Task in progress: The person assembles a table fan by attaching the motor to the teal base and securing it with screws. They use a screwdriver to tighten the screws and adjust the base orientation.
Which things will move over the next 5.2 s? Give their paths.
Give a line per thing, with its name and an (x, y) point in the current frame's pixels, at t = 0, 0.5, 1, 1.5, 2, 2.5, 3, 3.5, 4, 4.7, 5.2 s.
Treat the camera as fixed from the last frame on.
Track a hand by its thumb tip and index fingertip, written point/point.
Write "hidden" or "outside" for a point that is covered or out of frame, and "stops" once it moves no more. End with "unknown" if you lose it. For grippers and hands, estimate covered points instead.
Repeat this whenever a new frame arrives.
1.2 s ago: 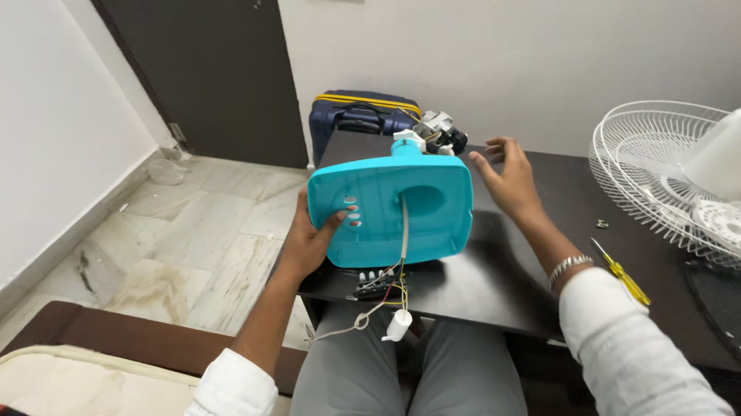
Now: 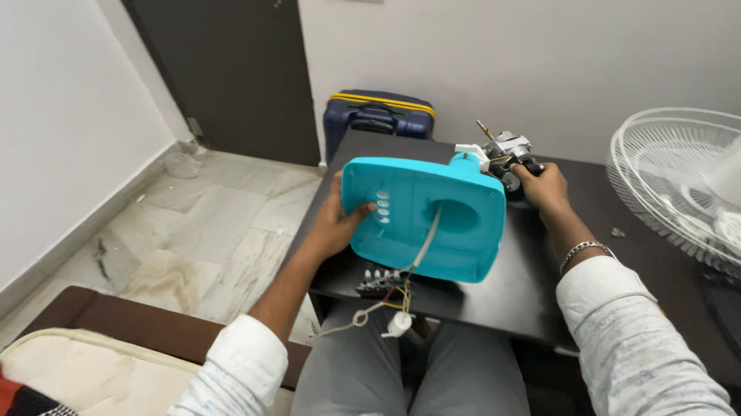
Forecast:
teal fan base with attached motor: (424, 217) (442, 216) (460, 223) (465, 232) (453, 225) (460, 220) (465, 215) stops
white power cord: (360, 319) (360, 319) (360, 319) (360, 319) (360, 319) (360, 319) (360, 319) (360, 319) (360, 319) (360, 319) (391, 312)
left hand: (374, 204)/(358, 171) (395, 198)/(383, 168) (407, 212)/(391, 174) (412, 222)/(398, 185) (407, 217)/(397, 193) (411, 215)/(400, 189) (416, 212)/(405, 188) (408, 202)/(393, 166) (212, 192)/(228, 162) (206, 324)/(242, 287) (349, 331)/(352, 306)
right hand: (513, 166)/(535, 169) (549, 180)/(581, 179) (548, 185)/(589, 175) (523, 258)/(560, 219) (504, 264)/(546, 214) (513, 252)/(550, 209) (518, 243)/(553, 202) (528, 240)/(566, 200) (544, 253)/(586, 227) (440, 304)/(441, 282) (434, 316)/(441, 283)

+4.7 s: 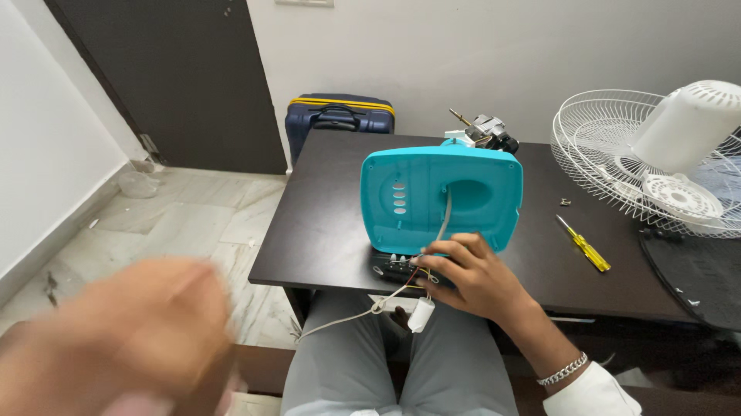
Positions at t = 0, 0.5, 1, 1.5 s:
white power cord: (376, 307) (376, 304) (384, 283) (403, 239)
left hand: (209, 305)/(238, 271) (337, 327)/(337, 303) (311, 305)/(319, 304) (343, 226)/(369, 207)
right hand: (422, 285)/(421, 263) (418, 297)/(421, 264) (427, 318)/(434, 308) (422, 316)/(430, 301)

